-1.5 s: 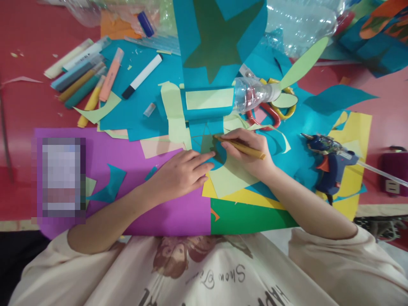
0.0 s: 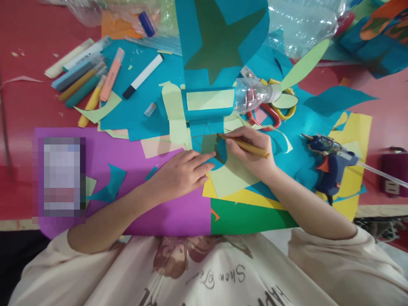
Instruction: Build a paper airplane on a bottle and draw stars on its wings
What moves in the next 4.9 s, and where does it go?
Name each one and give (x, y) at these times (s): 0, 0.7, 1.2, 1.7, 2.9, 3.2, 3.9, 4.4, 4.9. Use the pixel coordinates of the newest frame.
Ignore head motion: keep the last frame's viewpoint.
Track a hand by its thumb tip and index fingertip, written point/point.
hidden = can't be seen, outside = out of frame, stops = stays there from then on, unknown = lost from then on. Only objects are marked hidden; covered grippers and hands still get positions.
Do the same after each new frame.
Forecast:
mustard yellow marker: (245, 146) (244, 137) (238, 131) (236, 132) (236, 132) (236, 136) (239, 134) stops
right hand: (226, 141)/(225, 142) (226, 133)/(222, 134) (222, 126)/(221, 127) (219, 129)/(217, 131) (221, 128)/(219, 131) (219, 132)/(218, 137) (221, 129)/(220, 134) (223, 129)/(222, 134) (223, 130)/(222, 137)

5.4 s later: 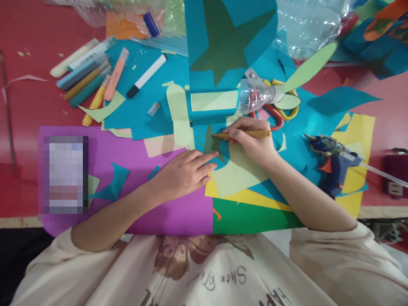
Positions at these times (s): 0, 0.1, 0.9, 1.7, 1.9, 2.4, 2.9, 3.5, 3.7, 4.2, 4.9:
mustard yellow marker: (244, 134) (243, 134) (250, 131) (226, 146) (224, 146) (226, 146) (225, 145) (227, 144) stops
left hand: (208, 173)/(213, 167) (209, 173)/(213, 166) (208, 170)/(211, 169) (204, 160)/(203, 159) stops
right hand: (228, 130)/(226, 137) (228, 128)/(226, 135) (238, 121)/(233, 131) (213, 148)/(209, 143) (213, 148)/(209, 144) (215, 146)/(209, 144) (215, 146)/(209, 145) (216, 146)/(212, 144) stops

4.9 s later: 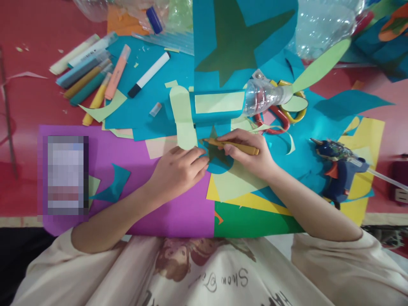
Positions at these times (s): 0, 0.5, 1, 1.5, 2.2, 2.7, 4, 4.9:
right hand: (220, 146)/(217, 145) (221, 145)/(218, 146) (222, 144)/(220, 145) (225, 147)/(220, 149) (227, 146)/(222, 147) (228, 143)/(224, 142) (230, 146)/(225, 148) (230, 142)/(226, 145)

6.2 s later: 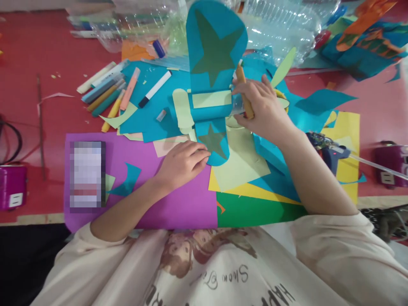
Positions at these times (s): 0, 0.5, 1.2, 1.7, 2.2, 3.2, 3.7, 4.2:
bottle airplane with blue star wings: (217, 99) (214, 98) (230, 117) (227, 122) (222, 138) (228, 130) stops
mustard yellow marker: (244, 91) (240, 126) (319, 114) (280, 136) (252, 157) (306, 119) (260, 136) (257, 137)
left hand: (207, 156)/(209, 157) (211, 159)/(209, 132) (175, 127)/(179, 118) (197, 145)/(192, 124) (189, 147)/(187, 124) (200, 148)/(204, 127) (200, 149)/(205, 131) (202, 150)/(206, 130)
right hand: (230, 116)/(228, 98) (214, 148)/(219, 127) (351, 112)/(299, 98) (260, 138)/(248, 133) (229, 162)/(218, 151) (296, 100)/(266, 108) (231, 128)/(237, 139) (226, 129)/(233, 140)

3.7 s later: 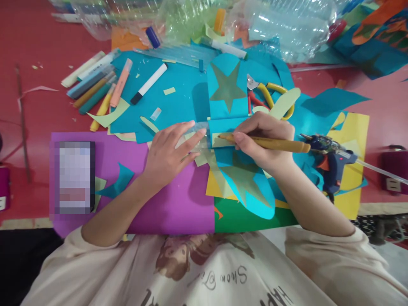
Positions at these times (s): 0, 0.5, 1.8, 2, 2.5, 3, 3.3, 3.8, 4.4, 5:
mustard yellow marker: (265, 143) (261, 143) (256, 147) (262, 145) (260, 141) (265, 141) (264, 144) (265, 144) (266, 138) (267, 143)
right hand: (232, 134)/(238, 144) (227, 133)/(234, 144) (222, 143)/(232, 153) (228, 138)/(238, 152) (226, 133)/(235, 144) (228, 132)/(242, 146) (230, 136)/(242, 152) (228, 137)/(234, 149) (227, 133)/(233, 141) (233, 135)/(237, 145)

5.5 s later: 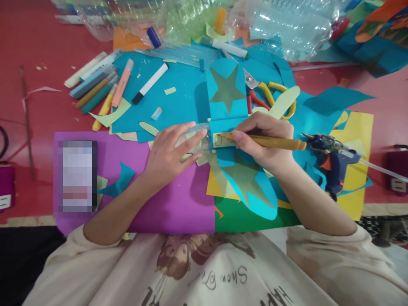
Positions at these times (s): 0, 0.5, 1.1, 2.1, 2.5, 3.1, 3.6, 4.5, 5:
right hand: (228, 132)/(235, 143) (224, 138)/(234, 149) (227, 137)/(240, 151) (231, 131)/(238, 145) (228, 133)/(236, 143) (226, 137)/(236, 150) (230, 132)/(235, 145) (228, 138)/(240, 151) (229, 136)/(238, 148)

